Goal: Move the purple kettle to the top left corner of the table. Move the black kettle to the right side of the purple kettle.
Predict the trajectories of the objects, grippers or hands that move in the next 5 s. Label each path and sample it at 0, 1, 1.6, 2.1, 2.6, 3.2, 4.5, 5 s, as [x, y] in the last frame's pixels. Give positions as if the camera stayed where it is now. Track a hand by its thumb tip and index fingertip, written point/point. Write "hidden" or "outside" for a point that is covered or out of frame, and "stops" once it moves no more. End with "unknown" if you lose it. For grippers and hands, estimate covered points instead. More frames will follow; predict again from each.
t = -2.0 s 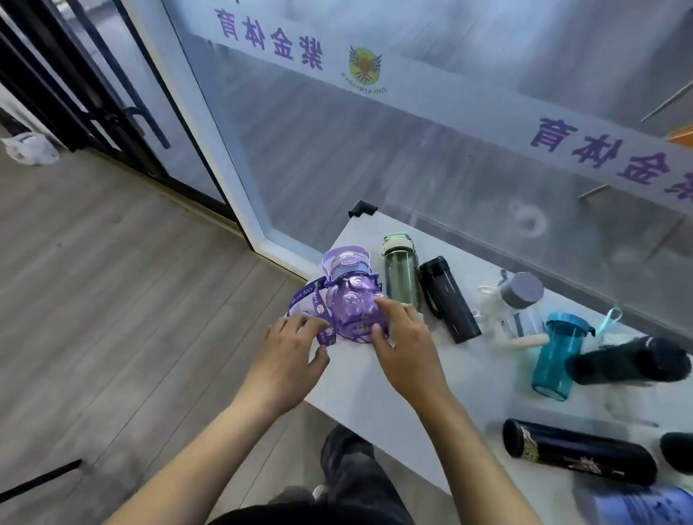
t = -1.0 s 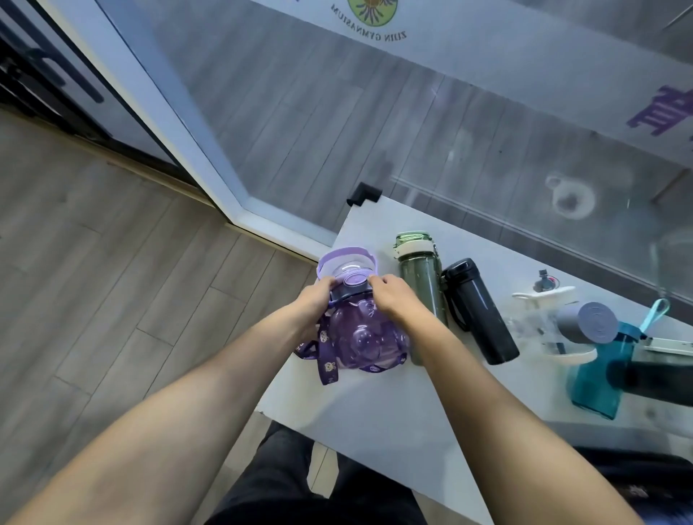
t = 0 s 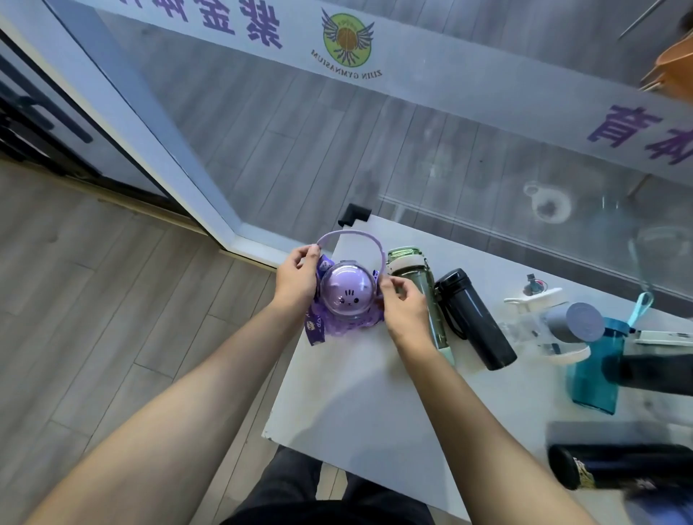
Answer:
purple kettle with strap: [350, 294] [342, 278] [379, 227] [389, 227] stops
green bottle: [420, 294] [420, 294] [420, 294] [420, 294] [420, 294] [420, 294] [448, 308] [423, 351]
black flask with wrist strap: [475, 319] [475, 319] [475, 319] [475, 319] [475, 319] [475, 319] [473, 333] [463, 328]
left hand: [315, 249]/[322, 255] [316, 246]/[327, 249] [373, 196]/[375, 211] [382, 194]/[384, 208] [377, 216]/[374, 198] [409, 337]/[411, 308] [451, 374]/[459, 340] [403, 411]/[422, 358]
right hand: [383, 275]/[381, 284] [370, 249]/[361, 257] [403, 195]/[389, 222] [416, 195]/[402, 224] [428, 242]/[435, 230] [465, 358]/[474, 333] [483, 379]/[500, 338] [463, 343]/[502, 310]

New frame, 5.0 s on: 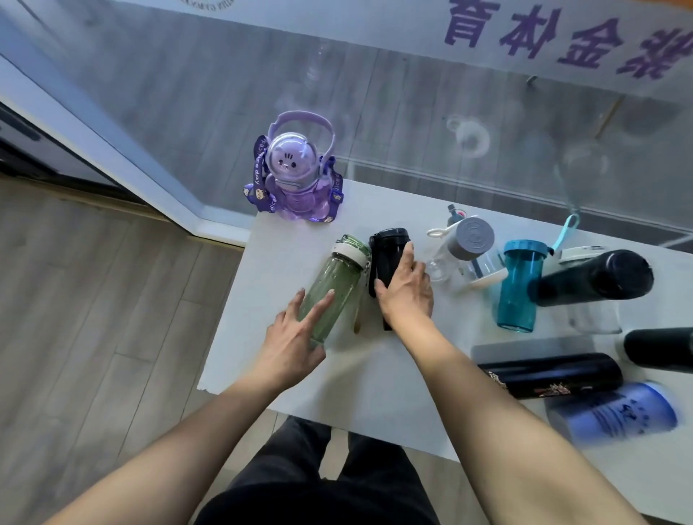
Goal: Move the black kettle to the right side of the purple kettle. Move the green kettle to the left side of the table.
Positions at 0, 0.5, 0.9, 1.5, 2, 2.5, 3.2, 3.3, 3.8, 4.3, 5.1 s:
green bottle: [334, 288] [328, 283] [324, 284] [326, 284] [323, 287] [340, 291] [399, 289] [402, 288] [395, 295] stops
black flask with wrist strap: [388, 268] [387, 286] [386, 223] [389, 183] stops
clear bottle with grey cap: [461, 247] [461, 247] [461, 247] [461, 247] [461, 247] [461, 247] [461, 247] [461, 247] [461, 247] [461, 247] [450, 222]
clear kettle with white lid: [472, 252] [472, 252] [472, 252] [472, 252] [472, 252] [472, 252] [472, 252] [472, 252] [472, 252] [470, 246] [467, 224]
left hand: [318, 347]/[331, 294] [323, 309]/[332, 259] [321, 313]/[328, 255] [319, 310]/[327, 256] [323, 308]/[317, 248] [338, 320]/[330, 270] [383, 321]/[385, 271] [373, 311]/[386, 273] [354, 256]/[383, 251] [483, 243]/[491, 208] [458, 228]/[472, 194]
right hand: [379, 279]/[415, 243] [365, 254]/[402, 240] [366, 212]/[397, 181] [376, 193]/[405, 152] [382, 203]/[430, 151] [361, 271]/[393, 245] [379, 308]/[417, 264] [381, 308]/[418, 264] [481, 254]/[484, 245] [497, 241]/[501, 229] [463, 210]/[494, 190]

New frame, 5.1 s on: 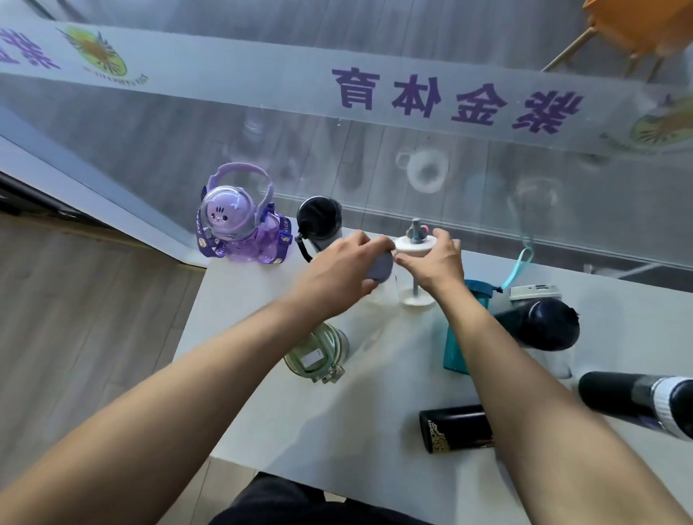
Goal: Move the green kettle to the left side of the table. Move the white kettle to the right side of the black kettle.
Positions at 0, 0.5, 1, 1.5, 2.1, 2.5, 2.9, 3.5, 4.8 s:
clear bottle with grey cap: [378, 271] [380, 234] [380, 236] [376, 236] [376, 236] [382, 233] stops
clear kettle with white lid: [416, 263] [433, 252] [445, 255] [439, 252] [439, 249] [442, 250] [442, 251] [442, 256] [442, 256]
left hand: [377, 280]/[390, 246] [383, 240]/[391, 209] [366, 242]/[387, 193] [321, 237]/[336, 207] [327, 235]/[337, 188] [384, 244]/[393, 210] [377, 244]/[392, 211] [382, 246]/[393, 210] [496, 380]/[496, 338]
right hand: [399, 254]/[434, 231] [415, 267]/[449, 237] [426, 266]/[464, 238] [421, 263]/[458, 233] [419, 262]/[455, 234] [423, 261]/[460, 234] [423, 260]/[463, 235] [414, 282]/[480, 233] [642, 359]/[650, 326]

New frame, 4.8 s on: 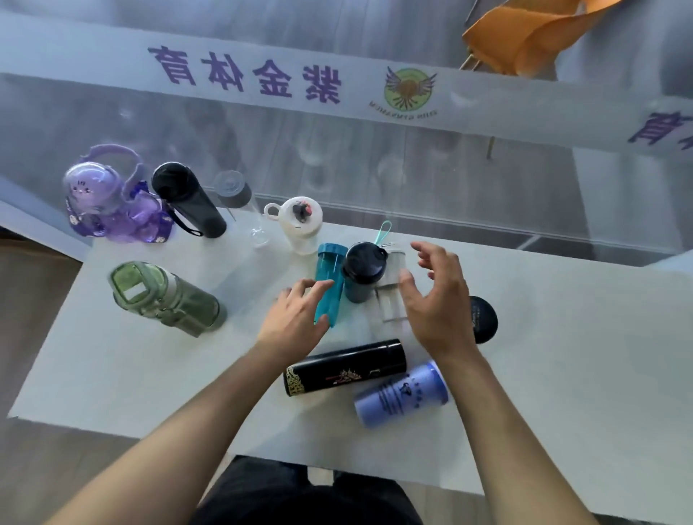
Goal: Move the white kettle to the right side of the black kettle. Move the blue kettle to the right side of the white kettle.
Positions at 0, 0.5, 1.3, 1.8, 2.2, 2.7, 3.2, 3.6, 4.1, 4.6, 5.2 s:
teal blue bottle: [329, 283] [331, 282] [331, 276] [311, 299] [309, 300] [323, 302] [365, 284] [446, 229] [441, 239] [423, 232] [426, 230]
dark bottle with black flip lid: [364, 270] [364, 270] [366, 263] [353, 221] [360, 222] stops
clear cup with beige lid and sleeve: [392, 285] [393, 283] [386, 295] [386, 295] [386, 295] [386, 295] [386, 295] [386, 295] [392, 294] [385, 296] [378, 296]
left hand: [326, 313]/[329, 280] [330, 306]/[330, 270] [328, 312]/[339, 263] [286, 336]/[302, 280] [292, 336]/[296, 283] [307, 330]/[306, 287] [352, 319]/[351, 267] [388, 306]/[385, 259] [388, 323]/[388, 275] [381, 328]/[384, 278] [388, 312]/[354, 286]
right hand: [406, 270]/[410, 245] [393, 257]/[384, 246] [358, 279]/[361, 236] [345, 231]/[356, 201] [349, 230]/[365, 196] [353, 275]/[369, 252] [357, 279]/[381, 253] [446, 230]/[471, 195] [441, 249]/[448, 211] [422, 242]/[428, 204] [452, 247]/[481, 204]

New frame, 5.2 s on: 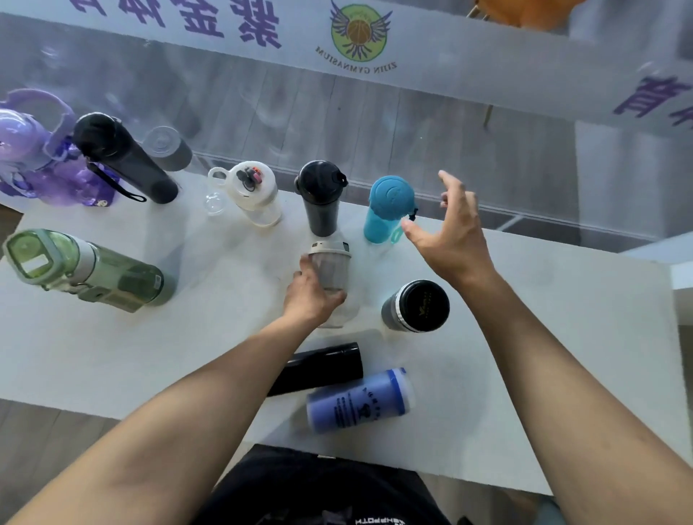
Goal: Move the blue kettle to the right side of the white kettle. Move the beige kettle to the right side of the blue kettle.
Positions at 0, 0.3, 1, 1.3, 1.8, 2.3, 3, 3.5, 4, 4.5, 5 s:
clear cup with beige lid and sleeve: [330, 277] [346, 264] [447, 233] [497, 238] [469, 237] [455, 222] stops
black thermos with silver-white band: [417, 306] [417, 306] [417, 306] [417, 306] [417, 306] [417, 306] [417, 306] [431, 307] [509, 263] [516, 235] [528, 239]
left hand: [344, 293]/[310, 263] [349, 297]/[323, 256] [386, 276]/[387, 204] [401, 230]/[413, 178] [387, 234]/[408, 193] [380, 237]/[408, 191] [393, 240]/[409, 199] [393, 285]/[403, 256] [408, 304]/[419, 277] [405, 309]/[413, 281] [369, 335]/[378, 304]
right hand: [409, 228]/[445, 181] [431, 259]/[458, 221] [434, 248]/[480, 188] [483, 259]/[516, 205] [455, 255]/[477, 211] [444, 240]/[469, 199] [432, 292]/[448, 254] [434, 329]/[456, 281] [511, 276]/[543, 236] [523, 247]/[556, 208] [529, 267]/[574, 230]

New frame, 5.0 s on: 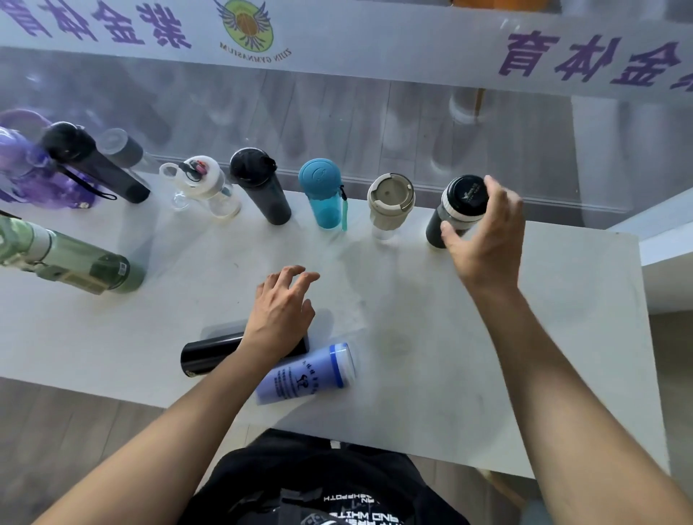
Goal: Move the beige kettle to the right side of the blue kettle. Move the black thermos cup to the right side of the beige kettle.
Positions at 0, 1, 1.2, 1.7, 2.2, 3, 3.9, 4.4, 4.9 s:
black thermos with gold pattern: [238, 350] [235, 357] [254, 349] [283, 344] [342, 327] [505, 293] [501, 292] [492, 290] [612, 285]
lavender-blue printed tumbler: [305, 373] [312, 378] [350, 372] [385, 363] [446, 348] [532, 243] [542, 217] [562, 222] [562, 222]
left hand: [299, 306]/[309, 278] [271, 361]/[277, 320] [282, 358]/[280, 301] [306, 359]/[302, 306] [361, 341]/[349, 295] [494, 312]/[478, 270] [488, 311]/[473, 265] [453, 318]/[440, 277] [476, 326]/[474, 297]
right hand: [441, 231]/[482, 192] [333, 359]/[362, 364] [350, 365]/[393, 350] [359, 381]/[402, 343] [427, 361]/[480, 327] [521, 260]/[552, 215] [523, 231]/[582, 186] [473, 312]/[488, 261] [566, 286]/[603, 256]

